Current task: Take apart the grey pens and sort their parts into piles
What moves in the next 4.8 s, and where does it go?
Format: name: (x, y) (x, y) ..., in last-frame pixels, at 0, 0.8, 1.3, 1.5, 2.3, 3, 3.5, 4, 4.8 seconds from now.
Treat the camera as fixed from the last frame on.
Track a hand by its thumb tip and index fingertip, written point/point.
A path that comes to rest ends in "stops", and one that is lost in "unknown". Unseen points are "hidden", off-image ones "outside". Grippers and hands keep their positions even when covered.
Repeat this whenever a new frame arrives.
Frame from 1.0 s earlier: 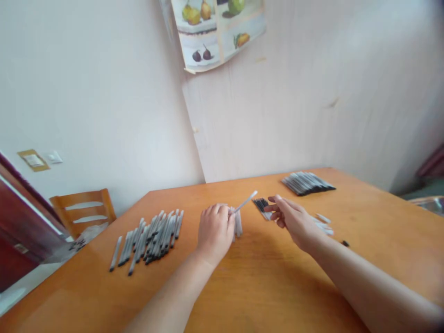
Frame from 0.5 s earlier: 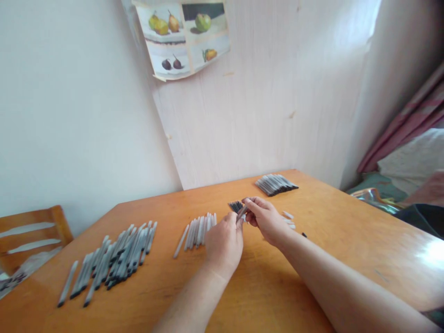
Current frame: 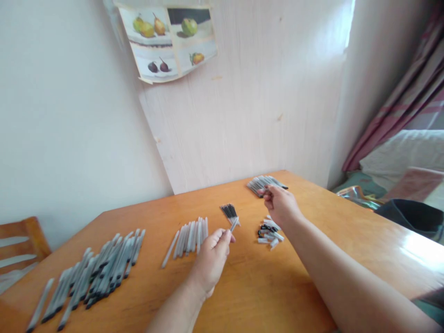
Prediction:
grey pen: (223, 221) (211, 226) (207, 223) (208, 222) (205, 223) (206, 222) (206, 223) (206, 225) (199, 224)
right hand: (260, 187)/(260, 191) (249, 234)/(246, 234) (230, 230)/(233, 240) (226, 235)/(229, 246) (224, 231)/(227, 235) (224, 232)/(228, 235) (224, 233)/(228, 234) (225, 233)/(229, 237) (253, 227)/(256, 229)

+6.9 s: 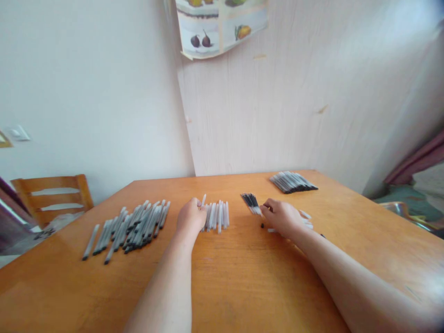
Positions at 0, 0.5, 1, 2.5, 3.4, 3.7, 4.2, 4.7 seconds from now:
grey pen: (165, 215) (165, 215) hidden (219, 191) (248, 213) (244, 209) (234, 207) (234, 204)
left hand: (203, 209)/(202, 208) (194, 208)/(192, 208) (180, 214)/(177, 211) (211, 201)/(213, 189) (247, 211)/(249, 220) (243, 207)/(245, 215) (234, 207)/(234, 205) (234, 205)/(232, 203)

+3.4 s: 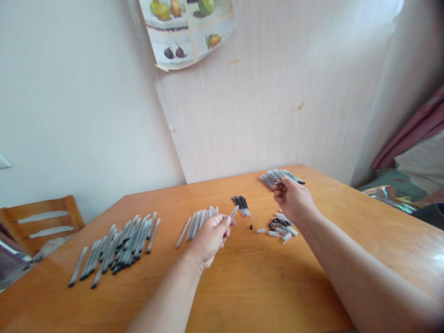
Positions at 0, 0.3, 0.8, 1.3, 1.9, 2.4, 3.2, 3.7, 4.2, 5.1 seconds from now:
grey pen: (230, 218) (226, 215) (217, 214) (217, 211) (215, 209) (213, 209) (214, 210) (215, 210) (215, 211) (208, 213)
left hand: (232, 216)/(235, 225) (227, 213)/(231, 219) (220, 213)/(221, 210) (220, 211)/(218, 209) (218, 209)/(217, 210) (218, 209)/(216, 210) (219, 208)/(216, 210) (220, 209)/(217, 211) (219, 208)/(217, 211) (213, 209)/(214, 211)
right hand: (273, 179)/(270, 187) (255, 199)/(254, 203) (259, 216)/(263, 221) (235, 224)/(238, 235) (235, 221)/(239, 226) (234, 221)/(237, 225) (235, 220)/(239, 227) (234, 221)/(238, 222) (236, 222)/(237, 225) (261, 219)/(262, 222)

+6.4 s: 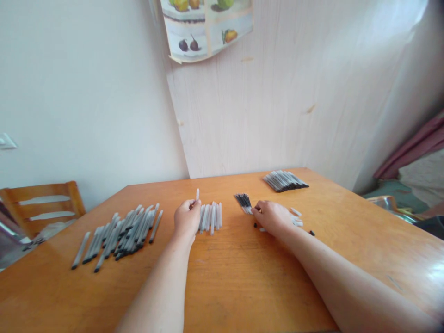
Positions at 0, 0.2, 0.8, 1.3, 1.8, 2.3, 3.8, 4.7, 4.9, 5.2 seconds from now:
grey pen: (156, 227) (156, 227) (156, 227) (166, 222) (175, 218) (238, 205) (223, 209) (222, 204) stops
thin black ink refill: hidden hidden (259, 207) (260, 207) (258, 207) hidden hidden hidden (243, 217) (241, 215)
left hand: (201, 201)/(201, 204) (204, 207)/(204, 210) (190, 210)/(188, 208) (172, 216)/(171, 212) (179, 216)/(178, 219) (232, 211)/(235, 207) (224, 207)/(225, 206) (225, 204)/(224, 203) stops
right hand: (255, 209)/(259, 214) (254, 207)/(257, 213) (255, 207)/(259, 214) (255, 208)/(258, 215) (254, 208)/(257, 215) (252, 198)/(248, 210) (263, 217)/(264, 222) (238, 219)/(240, 229) (239, 221)/(242, 228) (238, 218)/(242, 224)

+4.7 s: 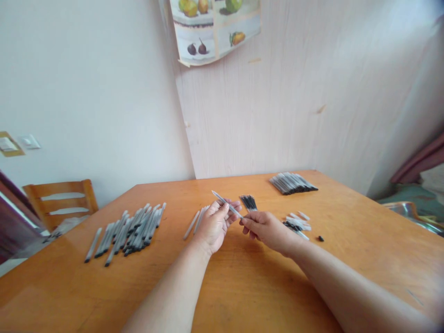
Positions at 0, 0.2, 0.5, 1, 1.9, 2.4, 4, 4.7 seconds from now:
grey pen: (228, 205) (228, 206) (225, 205) (225, 205) (225, 206) (222, 205) (199, 201) (209, 215)
thin black ink refill: hidden (249, 219) (247, 217) hidden hidden (247, 216) (242, 207) (263, 204)
left hand: (230, 205)/(229, 204) (230, 205)/(229, 204) (229, 203)/(227, 204) (229, 203)/(227, 205) (228, 203)/(225, 206) (225, 203)/(223, 205) (205, 202)/(205, 204) (211, 216)/(210, 215)
right hand: (243, 221)/(246, 231) (244, 222)/(247, 230) (244, 219)/(247, 226) (244, 218)/(246, 224) (243, 218)/(246, 222) (244, 220)/(246, 221) (258, 215)/(263, 221) (273, 209)/(275, 214)

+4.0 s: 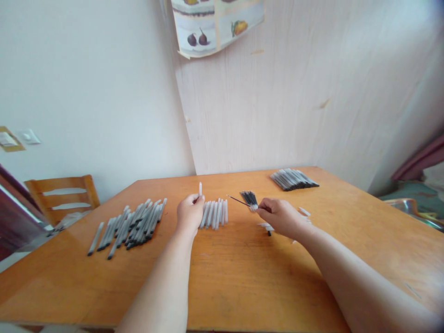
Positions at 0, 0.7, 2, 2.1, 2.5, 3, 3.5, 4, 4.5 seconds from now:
grey pen: (200, 196) (209, 210) hidden hidden hidden hidden hidden hidden hidden
thin black ink refill: (243, 203) (264, 199) (270, 194) (270, 193) (266, 197) hidden hidden hidden hidden
left hand: (205, 197)/(205, 199) (211, 211)/(211, 210) (213, 207)/(210, 210) (213, 206)/(211, 209) (212, 205)/(210, 208) (208, 203)/(206, 206) (200, 202)/(200, 203) (158, 225)/(152, 222) (156, 228)/(152, 231)
right hand: (259, 210)/(263, 216) (274, 205)/(275, 209) (281, 198)/(284, 204) (282, 198)/(284, 203) (277, 201)/(280, 206) (270, 200)/(272, 208) (273, 208)/(272, 212) (269, 201)/(273, 208) (268, 200)/(270, 205)

